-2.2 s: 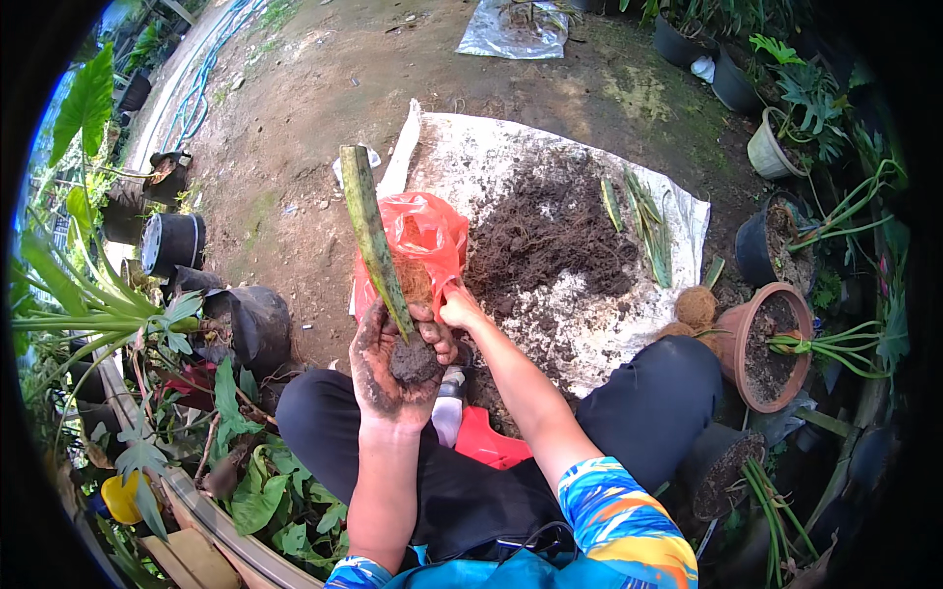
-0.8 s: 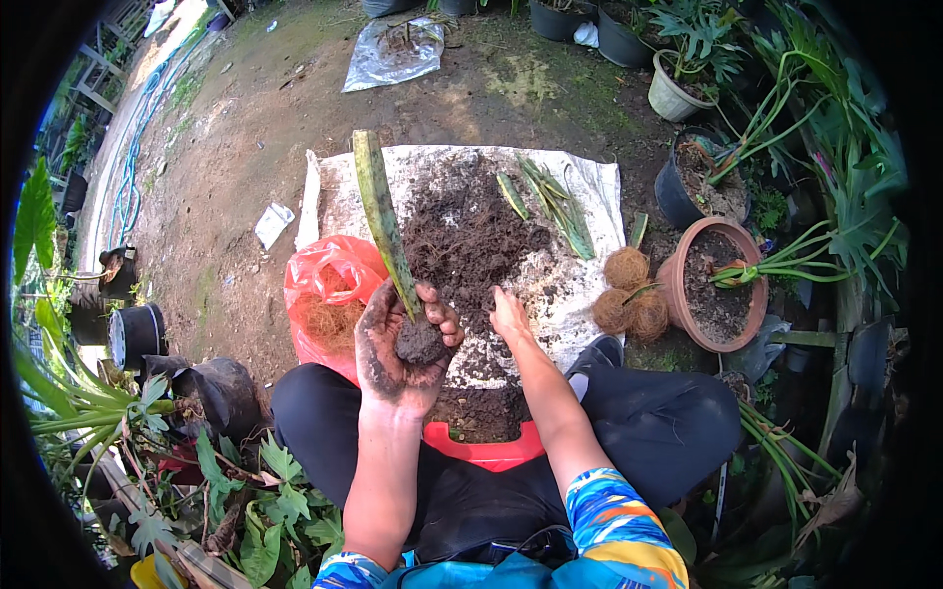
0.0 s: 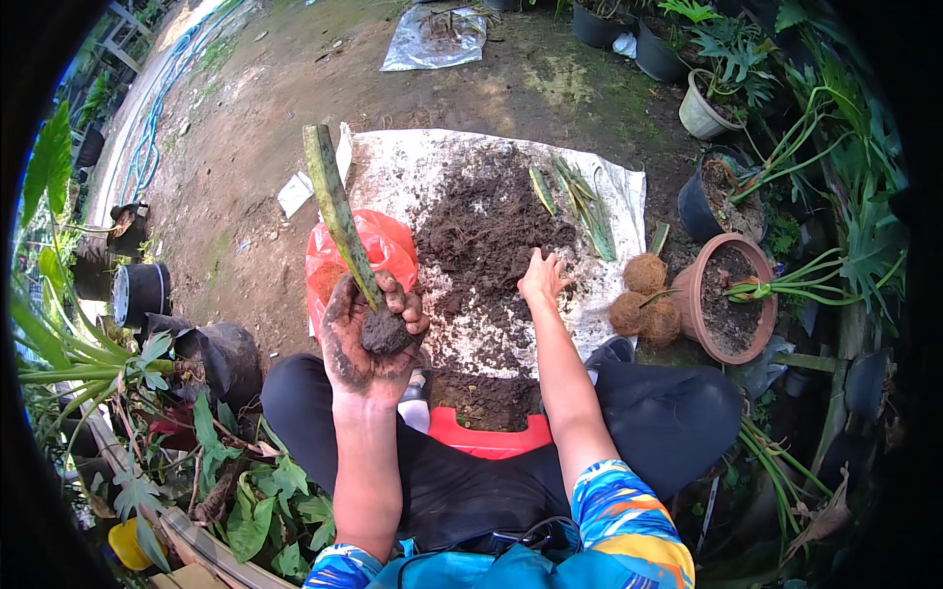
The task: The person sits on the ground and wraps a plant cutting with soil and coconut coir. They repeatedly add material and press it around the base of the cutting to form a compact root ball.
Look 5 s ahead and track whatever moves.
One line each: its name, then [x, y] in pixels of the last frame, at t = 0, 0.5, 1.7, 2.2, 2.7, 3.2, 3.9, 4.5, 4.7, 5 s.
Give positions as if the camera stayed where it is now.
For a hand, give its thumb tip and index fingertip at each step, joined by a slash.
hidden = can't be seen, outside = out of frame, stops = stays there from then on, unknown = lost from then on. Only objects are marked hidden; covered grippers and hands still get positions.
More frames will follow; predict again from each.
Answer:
snake plant cutting with soil root ball: [358, 265] [323, 278] [510, 263] [531, 259] [565, 254] [585, 272] [572, 283] [573, 297] [582, 292] [591, 305]
left hand: [347, 276]/[381, 282] [316, 298]/[350, 301] [482, 255]/[531, 263] [492, 261]/[517, 265] [510, 267]/[559, 259] [540, 280]/[580, 271] [522, 282]/[564, 281] [546, 281]/[585, 290] [558, 287]/[587, 296] [547, 294]/[587, 291]
right hand: [520, 277]/[532, 255] [447, 309]/[443, 303] [545, 247]/[542, 239] [541, 342]/[530, 303] [540, 353]/[539, 298] [579, 352]/[587, 303] [564, 371]/[567, 318] [583, 349]/[593, 301] [585, 343]/[598, 296] [597, 372]/[590, 329]

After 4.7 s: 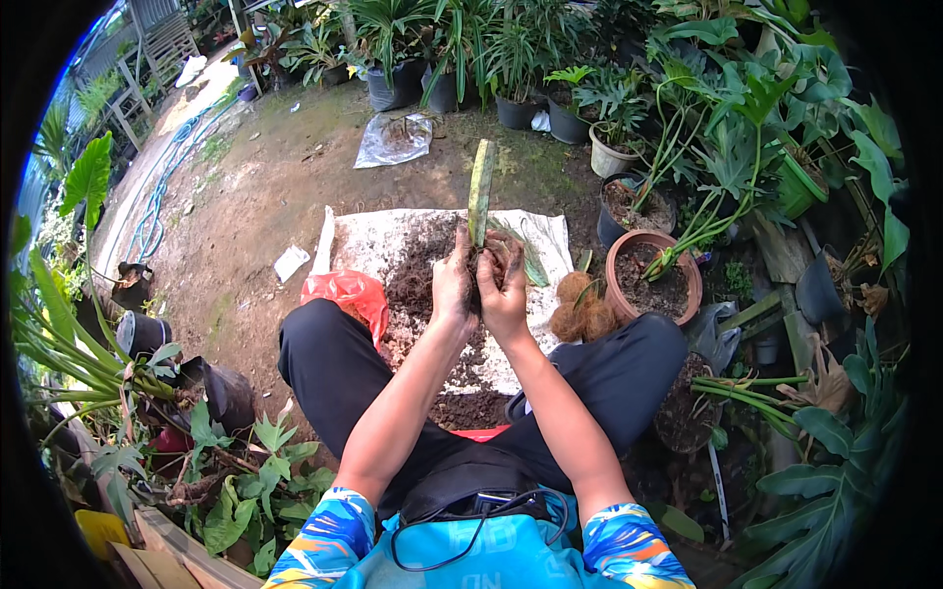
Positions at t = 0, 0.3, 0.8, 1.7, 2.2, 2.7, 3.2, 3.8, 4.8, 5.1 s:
snake plant cutting with soil root ball: [476, 233] [480, 233] [490, 227] [480, 232] [492, 228] [496, 225] [505, 227] [504, 226] [522, 245] [501, 237]
left hand: [460, 229]/[485, 243] [453, 231]/[483, 237] [446, 229]/[485, 238] [446, 241]/[481, 249] [453, 240]/[488, 252] [454, 237]/[491, 245] [460, 240]/[496, 247] [464, 243]/[498, 247] [498, 259]/[500, 240] [485, 260]/[487, 239]
right hand: [484, 259]/[487, 234] [489, 263]/[484, 250] [470, 275]/[472, 257] [460, 284]/[462, 270] [477, 279]/[475, 272] [463, 287]/[471, 270] [474, 285]/[478, 273] [477, 289]/[477, 277] [525, 244]/[499, 247] [513, 253]/[491, 250]

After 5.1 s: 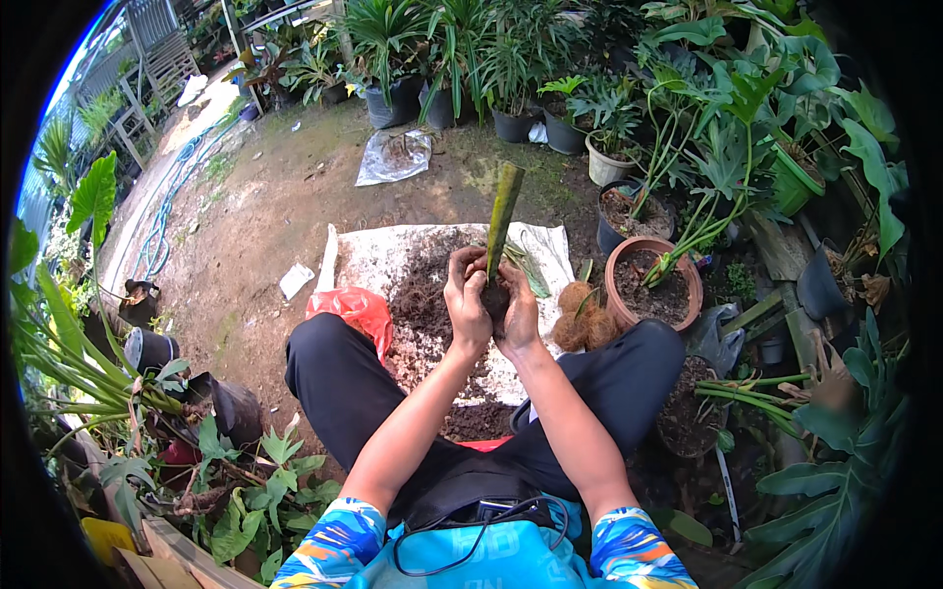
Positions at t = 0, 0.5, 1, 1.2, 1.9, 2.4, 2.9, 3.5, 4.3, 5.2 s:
snake plant cutting with soil root ball: [495, 250] [486, 247] [467, 234] [478, 248] [445, 232] [503, 243] [481, 261] [478, 233] [391, 259] [414, 270]
left hand: [480, 273]/[481, 253] [471, 268]/[475, 253] [467, 254]/[477, 238] [449, 258]/[475, 256] [405, 262]/[434, 266] [467, 267]/[481, 273] [443, 287]/[472, 290] [440, 261]/[463, 266] [372, 258]/[394, 272] [388, 272]/[415, 282]
right hand: [508, 266]/[486, 264] [505, 265]/[477, 265] [510, 275]/[496, 236] [472, 288]/[471, 263] [412, 287]/[416, 281] [466, 284]/[467, 283] [458, 313]/[459, 312] [441, 282]/[439, 283] [475, 285]/[474, 286] [510, 354]/[510, 349]

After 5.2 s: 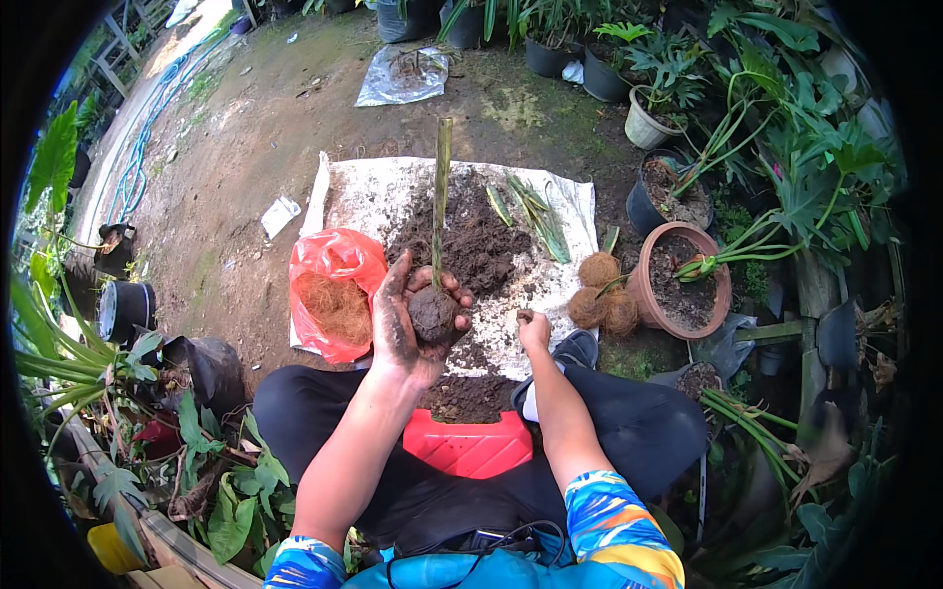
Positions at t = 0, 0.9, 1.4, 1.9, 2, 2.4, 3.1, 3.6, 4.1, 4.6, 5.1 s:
snake plant cutting with soil root ball: [436, 258] [476, 222] [482, 228] [482, 227] [477, 224] [476, 231] [499, 217] [511, 236] [495, 233] [492, 230] [545, 254]
left hand: [399, 255]/[436, 277] [434, 242]/[465, 237] [441, 236]/[482, 250] [466, 249]/[491, 255] [465, 252]/[485, 256] [457, 240]/[482, 256] [427, 241]/[470, 228] [447, 236]/[491, 241] [441, 246]/[484, 254] [425, 235]/[485, 246] [514, 281]/[513, 240]
right hand: [516, 319]/[518, 312] [467, 309]/[456, 272] [459, 288]/[459, 265] [480, 293]/[500, 237] [474, 293]/[490, 241] [470, 292]/[481, 247] [450, 306]/[455, 283] [490, 308]/[473, 281] [444, 324]/[458, 288] [467, 315]/[477, 269] [541, 252]/[502, 253]

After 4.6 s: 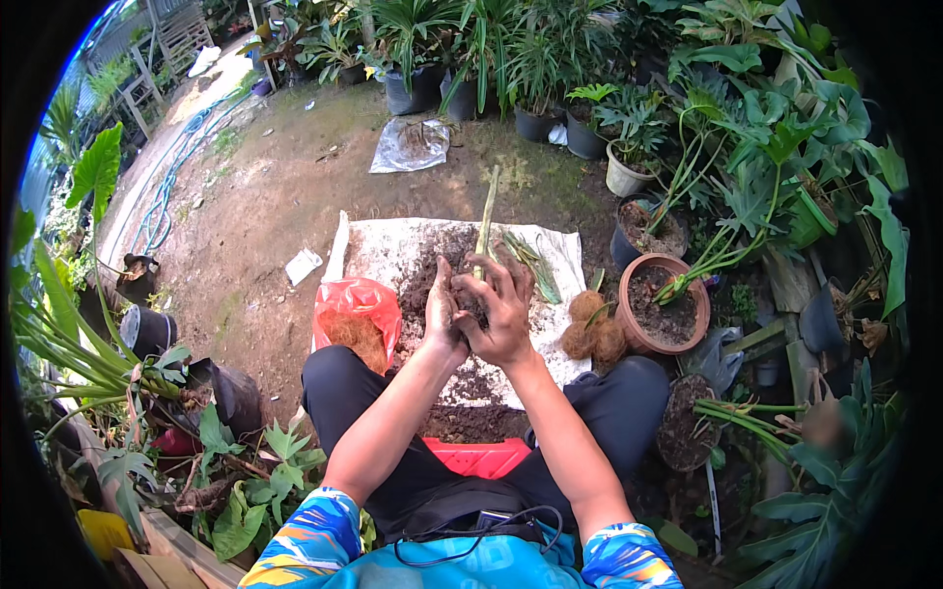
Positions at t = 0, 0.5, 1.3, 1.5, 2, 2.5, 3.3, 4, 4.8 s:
snake plant cutting with soil root ball: [482, 250] [523, 268] [465, 245] [470, 254] [478, 252] [491, 259] [467, 253] [490, 243] [468, 256]
left hand: [434, 259]/[479, 268] [500, 287]/[496, 255] [435, 258]/[470, 259] [452, 263]/[482, 272] [451, 263]/[483, 268] [465, 271]/[477, 250] [441, 254]/[473, 255] [441, 258]/[479, 270] [438, 254]/[471, 266]
right hand: [465, 302]/[471, 274] [521, 269]/[492, 272] [473, 292]/[466, 270] [480, 295]/[470, 283] [464, 306]/[468, 294] [517, 264]/[479, 257] [480, 294]/[480, 252] [467, 309]/[469, 291] [455, 308]/[455, 289]

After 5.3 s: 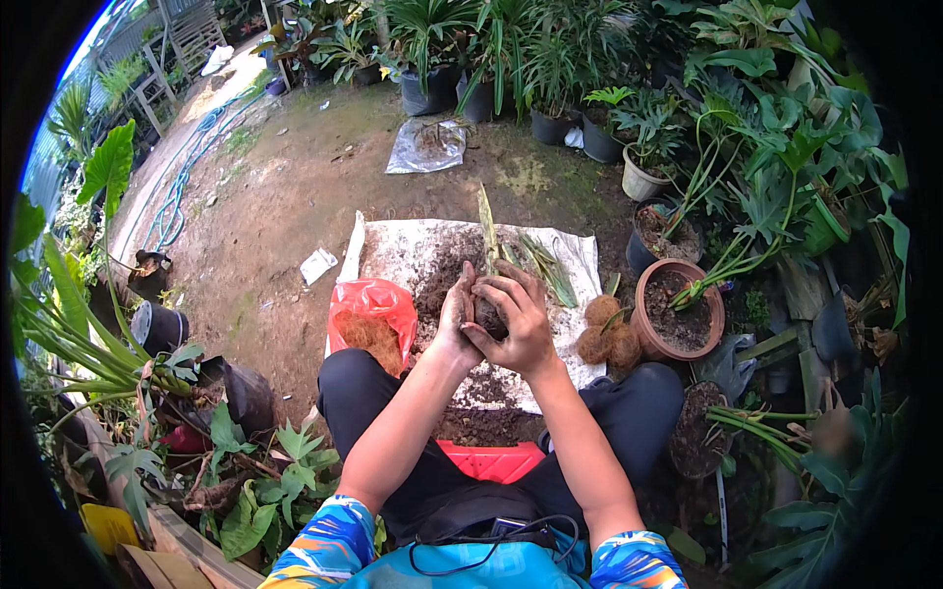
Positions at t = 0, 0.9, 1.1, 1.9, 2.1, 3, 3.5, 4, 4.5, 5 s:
snake plant cutting with soil root ball: [491, 253] [498, 256] [501, 260] [516, 253] [489, 269] [445, 290] [452, 282] [472, 283] stops
left hand: [467, 269]/[497, 273] [463, 265]/[491, 275] [463, 264]/[492, 276] [467, 262]/[502, 269] [463, 271]/[494, 270] [432, 293]/[440, 287] [435, 281]/[454, 277] [456, 291]/[465, 283] [463, 294]/[472, 286] [461, 290]/[474, 284]
right hand: [472, 318]/[482, 294] [475, 317]/[477, 292] [476, 312]/[479, 296] [491, 306]/[490, 291] [499, 294]/[497, 272] [489, 423]/[488, 423] [494, 418]/[472, 402] [487, 438]/[471, 430] [490, 416]/[482, 413] [504, 421]/[504, 416]

